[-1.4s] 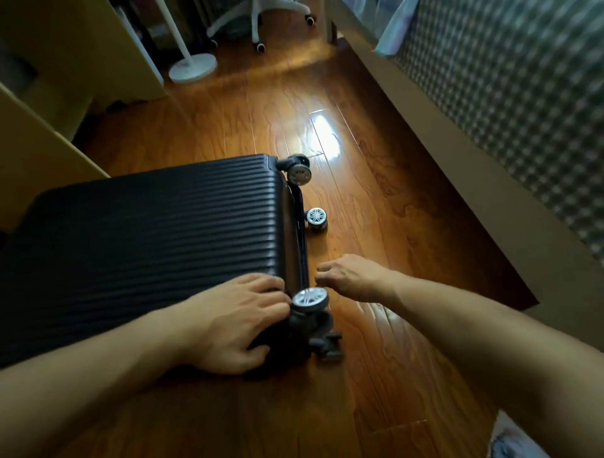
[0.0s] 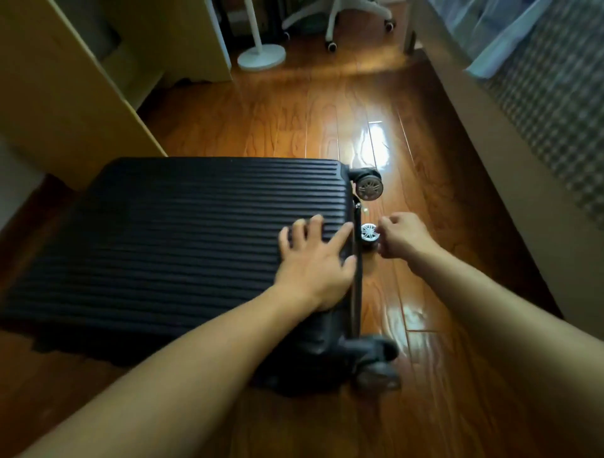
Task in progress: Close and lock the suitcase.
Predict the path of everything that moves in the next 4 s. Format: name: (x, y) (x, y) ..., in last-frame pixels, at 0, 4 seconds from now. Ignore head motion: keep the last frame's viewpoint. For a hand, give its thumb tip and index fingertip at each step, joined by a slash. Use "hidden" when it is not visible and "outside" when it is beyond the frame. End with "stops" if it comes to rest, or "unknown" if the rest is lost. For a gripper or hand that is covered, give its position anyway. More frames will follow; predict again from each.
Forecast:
black ribbed hard-shell suitcase: (193, 260) (219, 348)
left hand: (353, 257)/(347, 228) (117, 380)/(124, 379)
right hand: (382, 222)/(375, 234) (67, 306)/(104, 282)

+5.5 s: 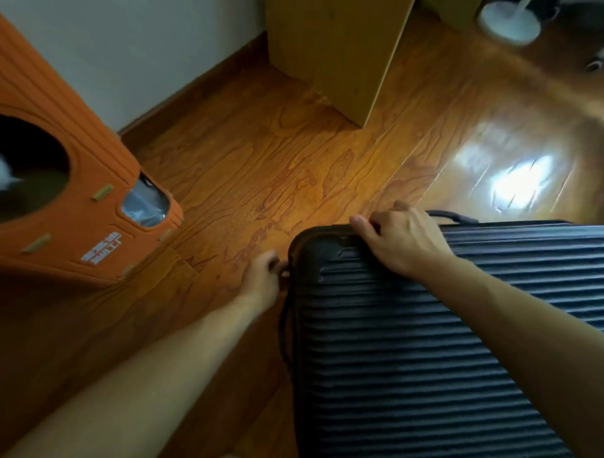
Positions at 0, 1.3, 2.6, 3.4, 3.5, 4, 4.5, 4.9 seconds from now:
black ribbed hard-shell suitcase: (453, 340) (360, 266) (385, 277) (379, 284) (380, 283) (440, 347) (447, 352) (447, 351)
left hand: (277, 270)/(283, 274) (200, 135)/(198, 144) (265, 177)/(291, 162) (230, 185)/(263, 163) (246, 219)/(280, 203) outside/(546, 412) outside/(591, 422) outside/(582, 415)
right hand: (355, 215)/(375, 233) (388, 271)/(415, 240) (272, 197)/(260, 202) (305, 258)/(304, 267) (374, 354)/(368, 359) outside outside outside

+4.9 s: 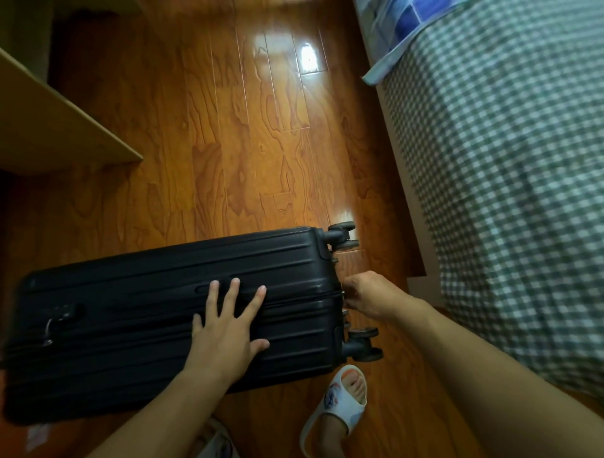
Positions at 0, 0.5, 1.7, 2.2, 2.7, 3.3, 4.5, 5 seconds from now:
black ribbed hard-shell suitcase: (177, 321) (164, 328) (130, 338) (99, 338) (89, 336) (111, 330) outside outside
left hand: (270, 335)/(261, 281) (260, 331)/(253, 278) (43, 397)/outside (25, 404)/outside (18, 404)/outside (15, 336)/(39, 328) outside outside
right hand: (344, 301)/(337, 296) (319, 293)/(327, 300) (35, 351)/(39, 367) (43, 331)/(44, 348) (38, 330)/(49, 345) (112, 322)/(107, 300) (39, 250)/(54, 165) outside

